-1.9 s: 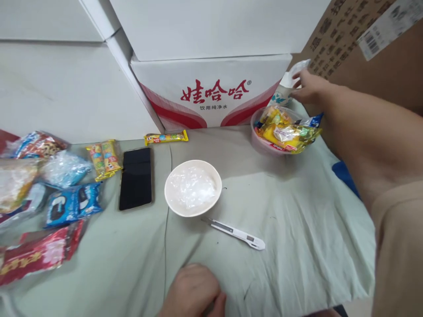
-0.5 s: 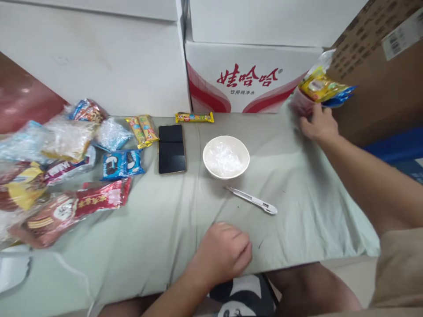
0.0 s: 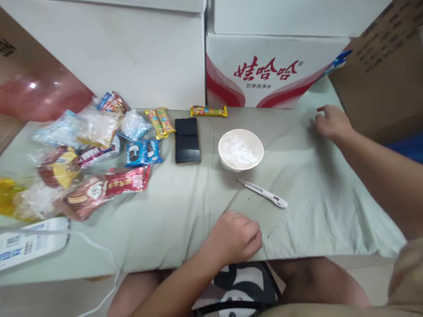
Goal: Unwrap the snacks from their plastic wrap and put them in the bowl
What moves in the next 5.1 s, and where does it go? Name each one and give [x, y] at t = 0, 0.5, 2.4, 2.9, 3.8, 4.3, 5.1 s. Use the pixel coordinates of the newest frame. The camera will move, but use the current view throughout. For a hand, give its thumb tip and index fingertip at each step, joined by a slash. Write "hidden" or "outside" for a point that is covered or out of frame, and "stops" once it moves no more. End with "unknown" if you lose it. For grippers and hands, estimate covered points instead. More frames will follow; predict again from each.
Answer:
white paper bowl containing plastic wrap: [241, 151] [239, 154] hidden [309, 134] stops
translucent pink scalloped bowl: [45, 92] [45, 92] [7, 85] [220, 124] [256, 137] stops
red snack packets: [127, 181] [127, 181] [127, 181] [127, 181] [120, 192] [241, 188] [207, 175]
clear plastic wrap sheet: hidden hidden hidden hidden hidden [239, 190] [210, 178]
left hand: [256, 231]/[248, 241] [249, 234]/[243, 245] [241, 245]/[243, 241] [250, 256]/[248, 250] unknown
right hand: [317, 116]/[316, 111] [236, 179]/[230, 160] outside/[6, 102] [219, 187]/[224, 181] [137, 194]/[109, 192] [254, 196]/[253, 178] [270, 197]/[265, 194]

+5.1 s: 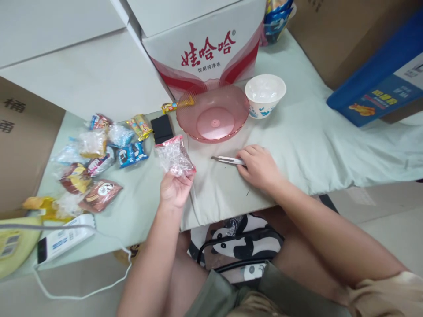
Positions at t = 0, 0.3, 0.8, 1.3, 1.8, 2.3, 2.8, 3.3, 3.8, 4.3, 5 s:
red snack packets: [174, 157] [177, 167] [197, 165] [191, 171] [190, 173] [197, 183] [211, 182] [207, 177] [204, 180] [207, 179] [206, 184]
white utility knife: [231, 160] [224, 162] [208, 170] [228, 160] [228, 167] stops
clear plastic wrap sheet: [175, 158] [178, 169] [199, 167] [194, 172] [189, 169] [188, 174] [198, 181] [199, 179] [199, 192] [202, 203] [204, 216]
left hand: [179, 166]/[175, 162] [163, 168]/[174, 161] [191, 169]/[188, 159] [179, 173]/[177, 166] [181, 176]/[180, 181] [170, 170]/[172, 169] [187, 177]/[180, 167] [176, 184]/[175, 176] [173, 203]/[176, 201] [189, 192]/[191, 187] [192, 187]/[191, 187]
right hand: [239, 164]/[237, 163] [228, 168]/[226, 164] [217, 174]/[218, 182] [236, 163]/[234, 164] [220, 176]/[213, 171] [218, 177]/[213, 181] [228, 179]/[216, 170] [233, 173]/[223, 157] [228, 203]/[224, 204] [225, 178]/[219, 158] [220, 188]/[201, 179]

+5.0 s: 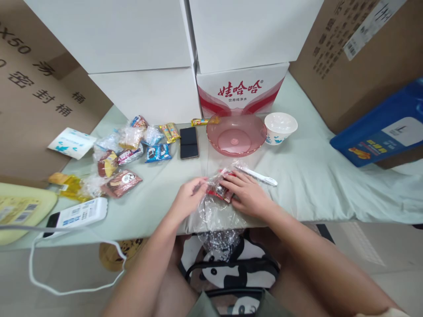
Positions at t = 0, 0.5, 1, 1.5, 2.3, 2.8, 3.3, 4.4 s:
red snack packets: [222, 188] [234, 178] [243, 131] [231, 146] stops
clear plastic wrap sheet: [218, 216] [213, 199] [222, 192] [215, 193] [217, 192] [209, 198] [218, 200] [219, 183]
left hand: [213, 187]/[209, 188] [192, 171]/[190, 175] [198, 172]/[195, 176] [201, 180]/[195, 169] [198, 188]/[201, 177] [176, 174]/[171, 180] [182, 187]/[170, 165] [215, 188]/[218, 179]
right hand: [233, 196]/[218, 183] [236, 184]/[229, 169] [245, 132]/[246, 123] [237, 167]/[232, 166] [240, 187]/[235, 176] [240, 185]/[241, 185] [245, 185]/[242, 178] [226, 179]/[224, 181]

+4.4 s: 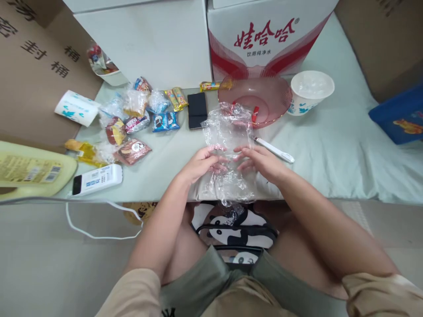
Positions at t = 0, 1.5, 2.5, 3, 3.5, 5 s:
white paper bowl containing plastic wrap: [311, 92] [311, 92] [311, 92] [311, 92] [311, 92] [303, 86]
clear plastic wrap sheet: [228, 154] [227, 161] [229, 161] [230, 144] [234, 147] hidden
left hand: [224, 159]/[227, 151] [213, 153]/[206, 134] [206, 152]/[207, 154] [210, 149]/[199, 137] [234, 157]/[231, 150] [220, 158]/[228, 158]
right hand: [237, 151]/[233, 152] [244, 153]/[245, 134] [252, 151]/[247, 153] [243, 152]/[248, 132] [236, 153]/[235, 158] [288, 95]/[294, 95]

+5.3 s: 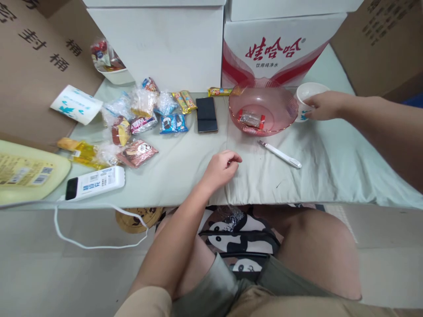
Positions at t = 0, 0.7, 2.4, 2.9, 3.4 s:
white paper bowl containing plastic wrap: [311, 99] [385, 28] stops
empty white paper bowl with blue leaves: [77, 104] [77, 104] [64, 113] [45, 97] hidden
left hand: [233, 164]/[241, 165] [234, 165]/[241, 169] [230, 164]/[226, 171] [210, 170]/[214, 174] [235, 145]/[247, 140]
right hand: [302, 115]/[300, 110] [335, 119]/[332, 105] [89, 129]/[98, 132] [51, 100]/[51, 99] unknown

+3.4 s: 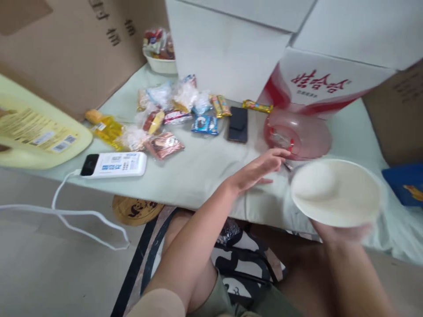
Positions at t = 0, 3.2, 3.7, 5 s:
white utility knife: [289, 168] [289, 168] [289, 168] [290, 179]
plastic-wrapped brown snack packet: [165, 145] [165, 145] [172, 141] [253, 158]
left hand: [288, 162]/[291, 158] [270, 266]/[258, 258] [187, 157]/[175, 134] [261, 164]/[254, 150]

